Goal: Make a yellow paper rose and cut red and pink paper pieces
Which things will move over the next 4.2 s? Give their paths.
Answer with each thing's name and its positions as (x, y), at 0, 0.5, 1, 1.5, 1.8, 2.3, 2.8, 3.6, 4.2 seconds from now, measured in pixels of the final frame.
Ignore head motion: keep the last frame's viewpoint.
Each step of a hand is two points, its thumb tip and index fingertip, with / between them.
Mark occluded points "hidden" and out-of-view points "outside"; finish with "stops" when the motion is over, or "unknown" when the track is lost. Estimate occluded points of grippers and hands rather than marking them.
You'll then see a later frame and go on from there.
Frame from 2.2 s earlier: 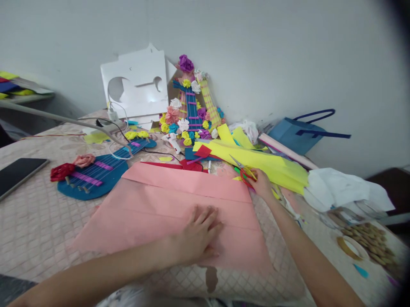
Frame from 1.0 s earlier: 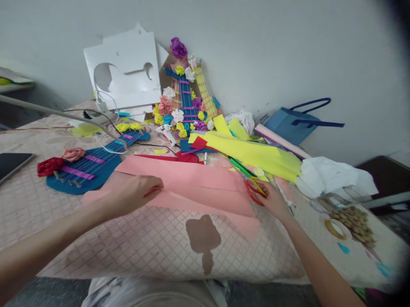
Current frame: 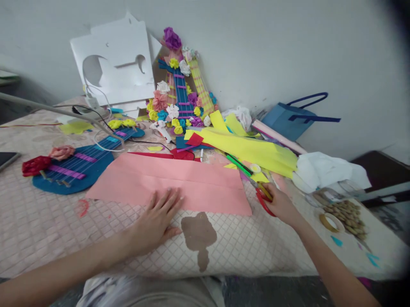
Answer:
red and yellow handled scissors: (261, 194) (269, 205) (263, 203) (271, 205) (277, 211) (271, 212) (269, 213) (271, 215) (271, 214)
left hand: (179, 227)/(185, 200) (206, 175)/(207, 171) (199, 162)/(202, 164) (222, 187)/(221, 178) (222, 183)/(219, 184) (222, 183)/(220, 183) (240, 203)/(250, 204) (236, 206)/(247, 197) (240, 221)/(254, 208)
right hand: (258, 196)/(258, 188) (266, 208)/(266, 198) (261, 206)/(259, 197) (270, 209)/(267, 199) (278, 217)/(274, 206) (275, 220)/(270, 208) (273, 219)/(268, 208) (274, 220)/(273, 212) (275, 220)/(275, 213)

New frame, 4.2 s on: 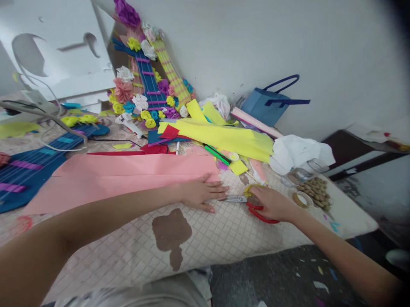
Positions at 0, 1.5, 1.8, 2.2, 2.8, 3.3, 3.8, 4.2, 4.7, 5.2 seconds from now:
red and yellow handled scissors: (249, 201) (249, 203) (247, 203) (249, 203) (247, 204) (244, 203) (245, 204) (243, 203) (241, 204) (237, 203)
left hand: (216, 213)/(231, 198) (213, 196)/(225, 189) stops
right hand: (252, 206)/(252, 200) (252, 206)/(252, 201) (250, 207)/(251, 201) (250, 207)/(252, 201) (249, 206)/(251, 202) (247, 207)/(248, 201) (249, 207)/(251, 202) (246, 207)/(246, 201) (246, 206)/(248, 202) (240, 208)/(241, 200)

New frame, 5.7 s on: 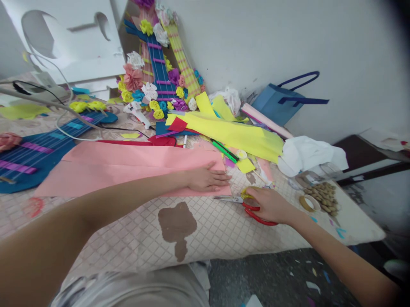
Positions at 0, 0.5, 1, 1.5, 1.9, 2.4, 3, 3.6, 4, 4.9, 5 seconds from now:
red and yellow handled scissors: (243, 202) (242, 201) (236, 201) (238, 202) (233, 201) (233, 202) (227, 201) (225, 202) (224, 203) (220, 203) (220, 203)
right hand: (246, 207)/(248, 200) (244, 207)/(247, 199) (240, 207)/(242, 199) (242, 206)/(244, 200) (236, 207)/(238, 198) (236, 206)/(238, 199) (230, 208)/(230, 197) (227, 209)/(228, 198) (228, 209)/(230, 200) (223, 210)/(225, 199) (224, 211)/(225, 199)

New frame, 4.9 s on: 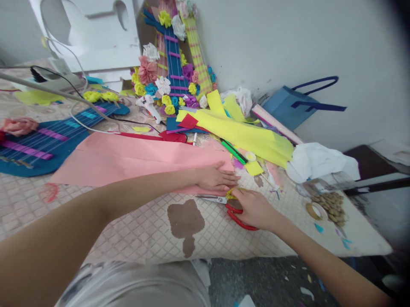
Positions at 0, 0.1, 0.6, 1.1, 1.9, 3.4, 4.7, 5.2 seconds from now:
red and yellow handled scissors: (227, 203) (227, 203) (225, 204) (222, 203) (218, 202) (207, 201) (210, 207) (233, 207)
left hand: (229, 191)/(239, 187) (230, 190)/(241, 185) (191, 185)/(207, 181) (189, 188)/(206, 183) (189, 188)/(206, 182) (189, 187)/(205, 183) (192, 189)/(207, 183) (164, 183)/(177, 173)
right hand: (230, 211)/(233, 200) (231, 211)/(232, 200) (228, 210)/(230, 201) (222, 213)/(226, 200) (220, 209)/(222, 199) (208, 211)/(213, 198) (213, 212)/(215, 204) (235, 216)/(234, 203)

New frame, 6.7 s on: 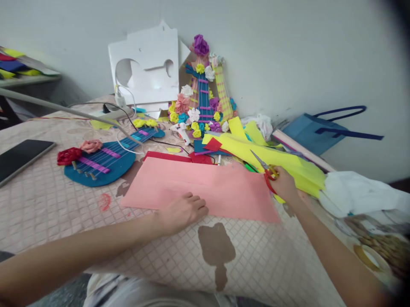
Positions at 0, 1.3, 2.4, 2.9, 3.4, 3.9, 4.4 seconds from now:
red and yellow handled scissors: (268, 173) (261, 234) (244, 227) (242, 227) stops
left hand: (202, 214)/(203, 217) (214, 192)/(211, 192) (215, 191)/(212, 192) (214, 192)/(222, 189) (204, 217)/(224, 213) (204, 210)/(221, 208) (203, 210)/(222, 205)
right hand: (266, 175)/(268, 171) (264, 238)/(263, 230) (249, 232)/(245, 221) (246, 233)/(244, 221) (245, 235)/(243, 222) (243, 232)/(242, 221) (246, 235)/(245, 224)

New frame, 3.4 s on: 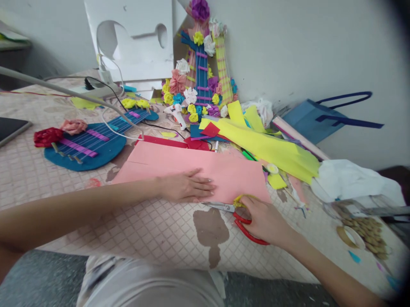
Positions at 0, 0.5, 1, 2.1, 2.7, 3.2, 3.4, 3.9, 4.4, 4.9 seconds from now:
red and yellow handled scissors: (234, 211) (233, 211) (234, 212) (231, 212) (226, 210) (224, 209) (221, 209) (222, 210) (223, 212) (215, 209)
left hand: (199, 202)/(219, 198) (199, 195)/(217, 194) (198, 195)/(217, 191) (195, 191)/(213, 186) (187, 191)/(205, 187) (187, 191)/(205, 187) (187, 192)/(205, 187) (187, 190)/(204, 186) (170, 185)/(187, 180) (169, 185)/(186, 180)
right hand: (238, 219)/(237, 207) (237, 216)/(236, 206) (239, 219)/(239, 208) (234, 220)/(234, 207) (226, 222)/(229, 206) (223, 223)/(227, 206) (220, 223)/(224, 205) (223, 224)/(227, 208) (223, 226)/(227, 211) (214, 222)/(219, 208)

